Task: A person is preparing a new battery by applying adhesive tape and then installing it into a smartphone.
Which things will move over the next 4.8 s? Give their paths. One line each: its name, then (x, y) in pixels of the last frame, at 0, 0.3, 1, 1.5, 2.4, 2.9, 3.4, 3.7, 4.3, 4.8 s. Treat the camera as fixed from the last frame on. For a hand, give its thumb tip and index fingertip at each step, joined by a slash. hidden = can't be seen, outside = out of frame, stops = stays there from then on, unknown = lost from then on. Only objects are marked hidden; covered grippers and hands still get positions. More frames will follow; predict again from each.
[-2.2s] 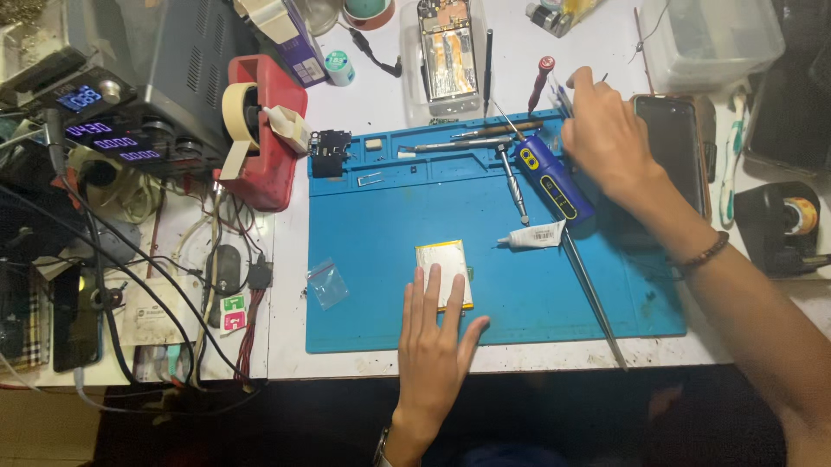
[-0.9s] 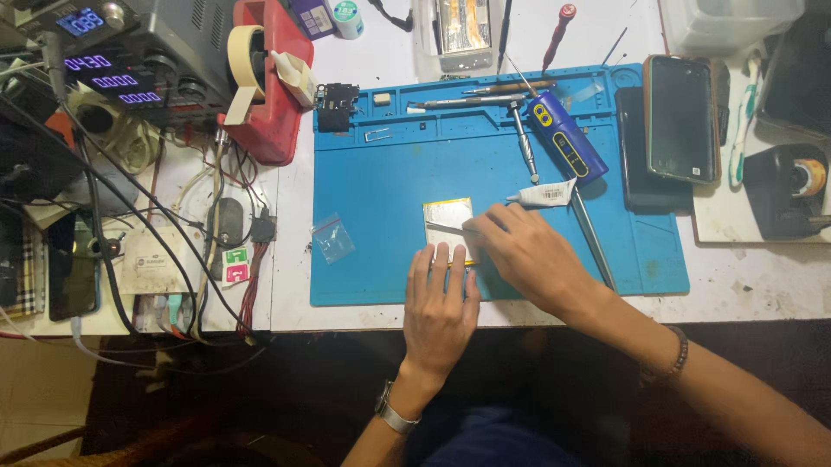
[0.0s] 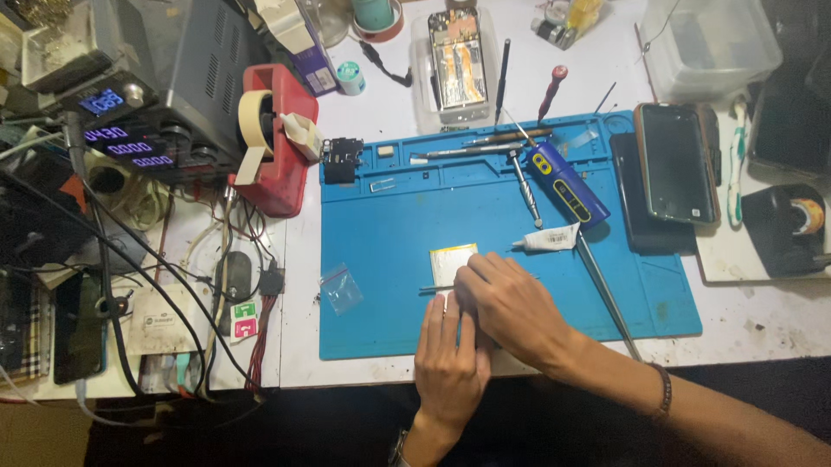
silver phone battery with yellow edges: (456, 276) (452, 280) (452, 282) (456, 281) (455, 286) (466, 281) (439, 269) (452, 287) (452, 283) (458, 282)
dark blue tweezers: (451, 288) (447, 268) (445, 255) (459, 274) (453, 250) (626, 262) (626, 277) (630, 173) (571, 147) (571, 147)
left hand: (476, 343)/(469, 314) (470, 331)/(468, 316) (470, 328)/(468, 312) (470, 325)/(467, 307) (472, 323)/(472, 309) (459, 293)/(467, 244) (435, 289)/(414, 261) (463, 316)/(448, 299) (445, 292)/(434, 289) (445, 277)/(428, 291)
right hand: (467, 298)/(472, 302) (470, 279)/(466, 279) (468, 265)/(462, 266) (482, 284)/(480, 284) (475, 252)/(469, 259) (644, 291)/(646, 283) (613, 311)/(641, 310) (647, 208)/(637, 179) (599, 207)/(595, 195) (613, 306)/(618, 286)

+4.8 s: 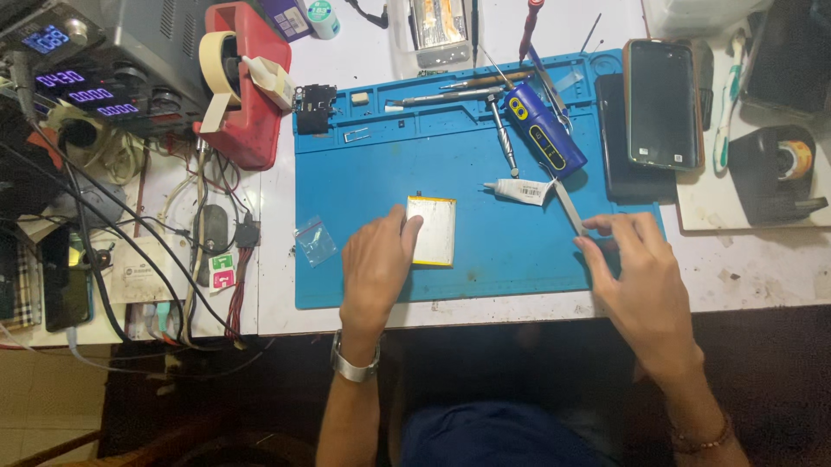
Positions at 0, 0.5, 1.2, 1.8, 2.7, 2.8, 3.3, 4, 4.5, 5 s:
long silver curved tweezers: (579, 230) (585, 263) (531, 242) (486, 250) (499, 247) (500, 249) (494, 244) (496, 249) (497, 242) (489, 242)
left hand: (418, 226)/(402, 241) (431, 262)/(439, 234) (446, 285)/(442, 253) (448, 281)/(442, 250) (452, 271)/(447, 230) (453, 275)/(449, 232) (462, 266)/(450, 230) (466, 265)/(457, 228) (477, 256)/(459, 217) (468, 264)/(461, 223)
right hand: (581, 251)/(588, 231) (578, 289)/(571, 276) (528, 266)/(518, 237) (499, 269)/(460, 253) (520, 271)/(484, 255) (511, 270)/(477, 256) (518, 269)/(474, 246) (521, 276)/(473, 244) (531, 277)/(478, 232) (534, 285)/(481, 240)

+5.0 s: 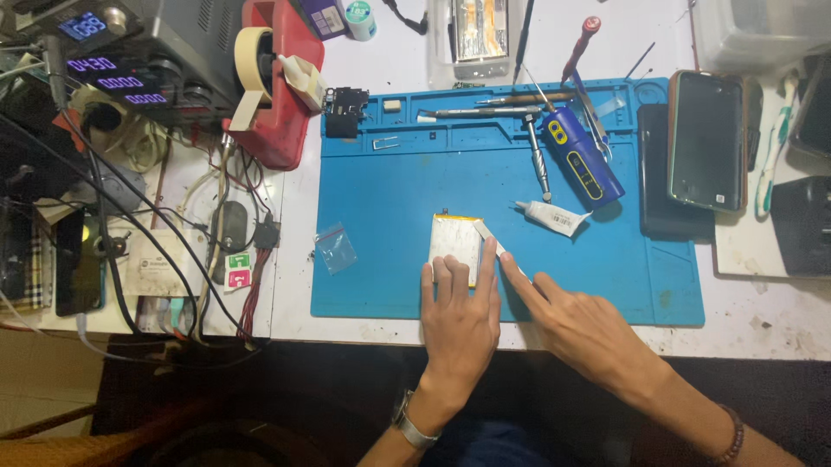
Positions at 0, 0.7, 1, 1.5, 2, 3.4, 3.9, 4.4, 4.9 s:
long silver curved tweezers: (510, 262) (476, 250) (473, 248) (469, 251) (506, 267) (502, 256) (488, 252) (470, 245) (460, 242)
left hand: (492, 287)/(490, 246) (487, 292)/(465, 256) (485, 293)/(469, 258) (468, 300)/(465, 269) (469, 298)/(473, 261) (473, 284)/(480, 261) (473, 289)/(476, 259) (464, 286)/(464, 266) (463, 284)/(465, 248)
right hand: (557, 314)/(506, 263) (533, 289)/(474, 253) (532, 295)/(477, 254) (529, 297)/(472, 255) (544, 312)/(505, 271) (520, 300)/(499, 260) (511, 300)/(486, 255) (499, 286)/(472, 255) (493, 289)/(463, 256)

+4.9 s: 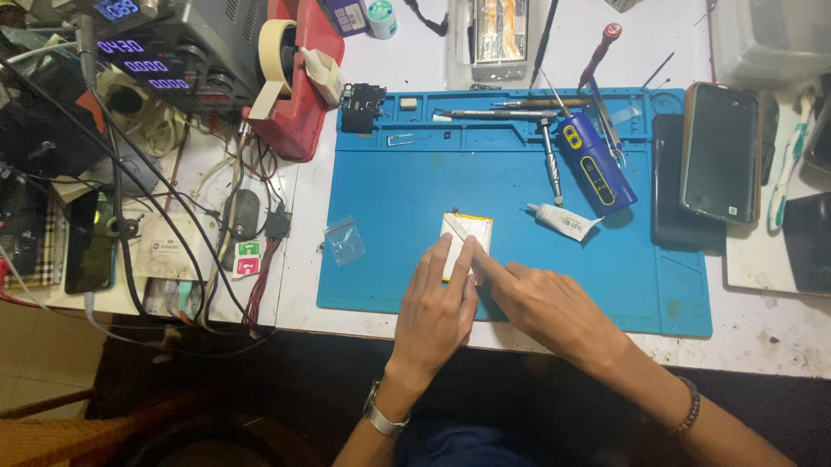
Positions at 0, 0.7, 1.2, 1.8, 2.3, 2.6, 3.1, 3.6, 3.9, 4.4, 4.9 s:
silver phone battery with yellow edges: (465, 248) (463, 250) (470, 252) (488, 252) (487, 248) (487, 244) (487, 245) (487, 246) (488, 247) (486, 251) (480, 247)
long silver curved tweezers: (469, 243) (504, 281) (503, 262) (531, 282) (500, 251) (493, 244) (492, 243) (490, 245) (502, 257) (538, 296) (517, 268)
left hand: (471, 285)/(474, 249) (471, 286)/(464, 253) (473, 299)/(472, 253) (520, 299)/(479, 242) (507, 307)/(482, 249) (503, 306)/(483, 249) (503, 307)/(485, 252) (500, 308)/(484, 252) (497, 303)/(481, 253) (466, 276)/(485, 228) (487, 286)/(461, 242)
right hand: (500, 291)/(471, 257) (542, 344)/(508, 292) (527, 322)/(509, 269) (542, 342)/(536, 286) (525, 302)/(502, 264) (518, 294)/(497, 260) (515, 284)/(491, 253) (515, 289)/(490, 254) (527, 305)/(502, 266) (550, 356)/(544, 297) (523, 327)/(519, 275)

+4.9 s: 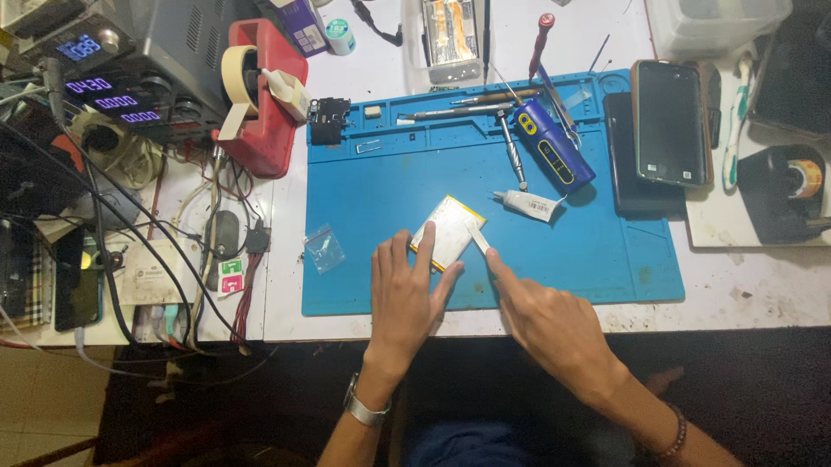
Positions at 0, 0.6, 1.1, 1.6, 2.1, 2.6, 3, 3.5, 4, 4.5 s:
long silver curved tweezers: (488, 252) (488, 256) (487, 253) (466, 231) (460, 226) (603, 230) (599, 207) stops
left hand: (460, 271)/(431, 231) (457, 267)/(429, 230) (455, 265)/(428, 228) (458, 267)/(431, 231) (458, 266)/(432, 229) (456, 267)/(419, 215) (498, 315)/(470, 306) unknown
right hand: (501, 308)/(491, 258) (502, 314)/(492, 266) (499, 315)/(492, 262) (483, 280)/(469, 245) (481, 274)/(464, 243) (585, 263)/(601, 217) (491, 341)/(488, 293) (412, 412)/(413, 407) (450, 454)/(420, 382) (524, 374)/(526, 369)

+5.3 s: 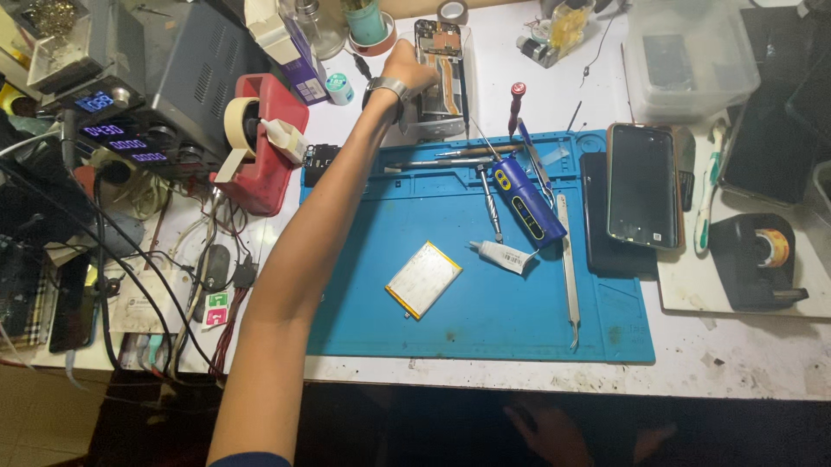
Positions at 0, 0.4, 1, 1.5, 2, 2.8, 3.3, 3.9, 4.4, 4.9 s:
silver phone battery with yellow edges: (423, 279) (423, 279) (417, 283) (463, 214) (518, 196) (453, 204) (448, 204) (445, 204) (449, 212) (445, 219)
opened smartphone with exposed internals: (439, 71) (415, 52) (380, 147) (378, 143) (395, 149) (419, 175) (416, 175) (418, 173) (421, 180) (418, 189)
left hand: (436, 80)/(421, 62) (397, 64)/(394, 37) (380, 168)/(371, 137) (387, 175)/(373, 143) (395, 186)/(382, 161) (426, 213)/(422, 180) (424, 214)/(417, 172) (418, 212)/(410, 172) (423, 221)/(419, 178) (433, 220)/(437, 195)
right hand: (509, 418)/(510, 414) (498, 440)/(498, 439) (438, 319)/(409, 264) (452, 225)/(453, 210) (523, 142)/(486, 163) (456, 205)/(474, 178) (471, 192)/(465, 177) (485, 171)/(473, 158) (449, 201)/(450, 198) (453, 218)/(453, 205)

